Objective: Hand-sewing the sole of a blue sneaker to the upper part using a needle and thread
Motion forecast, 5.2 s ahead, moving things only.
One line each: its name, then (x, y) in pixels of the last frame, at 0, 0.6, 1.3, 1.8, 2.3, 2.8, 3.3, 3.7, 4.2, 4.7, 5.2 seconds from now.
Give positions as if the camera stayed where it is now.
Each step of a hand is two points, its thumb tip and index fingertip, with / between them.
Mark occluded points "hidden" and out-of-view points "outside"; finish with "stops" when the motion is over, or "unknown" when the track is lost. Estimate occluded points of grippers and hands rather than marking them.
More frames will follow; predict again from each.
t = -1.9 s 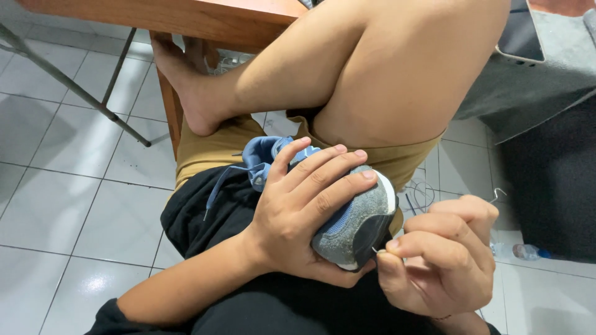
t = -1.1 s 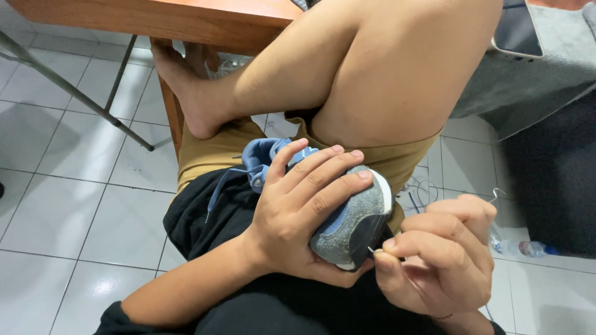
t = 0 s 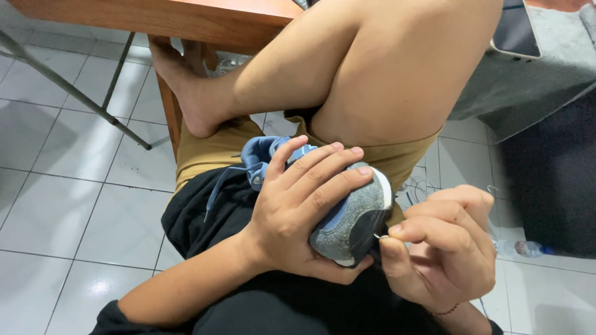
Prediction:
blue and grey sneaker: (329, 208) (329, 207) (329, 209) (329, 210) (317, 208) (259, 192) (242, 198) (264, 200) (272, 158) (346, 184) (339, 189)
bent metal wire needle: (380, 237) (380, 238) (376, 246) (376, 252) (397, 293) (425, 282) (455, 270) (359, 264) (376, 246) (474, 260) (409, 189)
left hand: (372, 259)/(365, 175) (373, 260)/(366, 174) (371, 259)/(367, 178) (370, 260)/(367, 175) (360, 255)/(355, 173) (315, 227)/(276, 156) (129, 161)/(210, 126) (146, 148)/(201, 122) (194, 25)/(255, 36) (407, 94)/(442, 99) (391, 96)/(418, 91)
right hand: (389, 236)/(402, 230) (387, 239)/(401, 232) (385, 250)/(398, 237) (385, 253)/(397, 241) (365, 262)/(372, 241) (389, 258)/(401, 230) (448, 274)/(424, 226) (323, 258)/(329, 241) (382, 250)/(346, 213) (469, 238)/(463, 227) (430, 189)/(440, 190)

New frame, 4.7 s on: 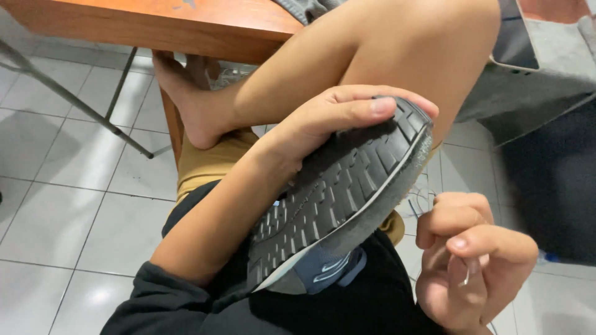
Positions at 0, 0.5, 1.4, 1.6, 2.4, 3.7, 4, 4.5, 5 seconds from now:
bent metal wire needle: (467, 275) (402, 202) (404, 173) stops
left hand: (395, 110)/(432, 113) (381, 110)/(409, 104) (378, 112)/(407, 105) stops
right hand: (461, 253)/(455, 242) (422, 202)/(432, 203) (419, 175)/(421, 179) (424, 173)/(426, 175) (419, 175)/(423, 175) stops

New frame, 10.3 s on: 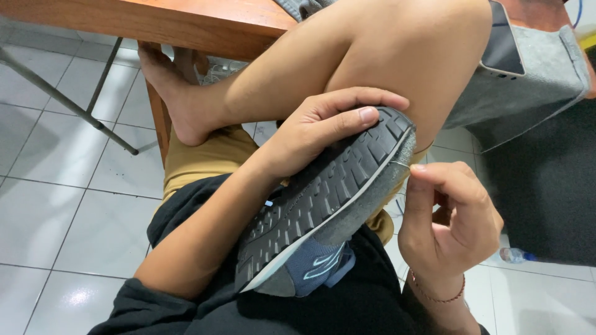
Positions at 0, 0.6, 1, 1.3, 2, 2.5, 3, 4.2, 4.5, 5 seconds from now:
blue and grey sneaker: (324, 204) (325, 204) (327, 203) (317, 195) (317, 191) (313, 195) (303, 191) (277, 137) stops
bent metal wire needle: (403, 165) (405, 164) (418, 177) (411, 196) (364, 234) (351, 242) (353, 198) hidden hidden hidden
left hand: (375, 115)/(403, 109) (376, 115)/(404, 109) (379, 113)/(405, 108) (342, 106)/(362, 87) (302, 216)/(298, 124) (278, 182)/(299, 126) (286, 186)/(291, 132) (262, 146)/(242, 95) stops
right hand: (420, 170)/(419, 173) (420, 170)/(420, 170) (432, 179)/(435, 174) (427, 192)/(426, 191) (379, 224)/(379, 224) (361, 234)/(364, 232) (366, 205)/(365, 198) (361, 203)/(357, 197) stops

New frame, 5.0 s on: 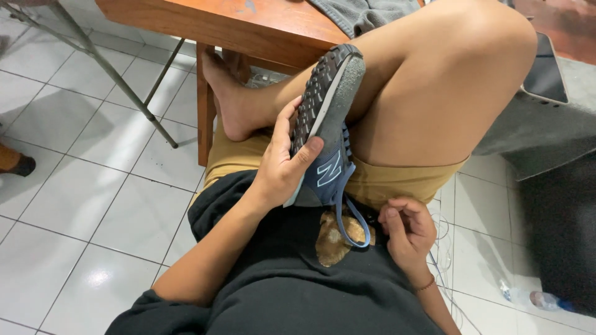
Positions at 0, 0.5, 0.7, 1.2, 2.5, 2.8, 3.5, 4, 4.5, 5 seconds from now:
blue and grey sneaker: (327, 135) (325, 134) (324, 134) (334, 149) (309, 225) (311, 216) (315, 216) stops
bent metal wire needle: hidden hidden hidden (387, 200) (393, 256) (388, 251) (383, 240) stops
left hand: (316, 140)/(301, 99) (324, 149)/(300, 97) (323, 151)/(301, 99) (318, 197)/(320, 98) (303, 285)/(350, 161) (305, 277)/(350, 154) stops
right hand: (393, 210)/(391, 204) (394, 210)/(391, 204) (393, 210)/(391, 204) (394, 209)/(391, 204) (418, 240)/(420, 236) (398, 243)/(411, 231) (396, 233)/(405, 223) (399, 234)/(409, 228) (400, 232)/(409, 224) (396, 235)/(404, 225)

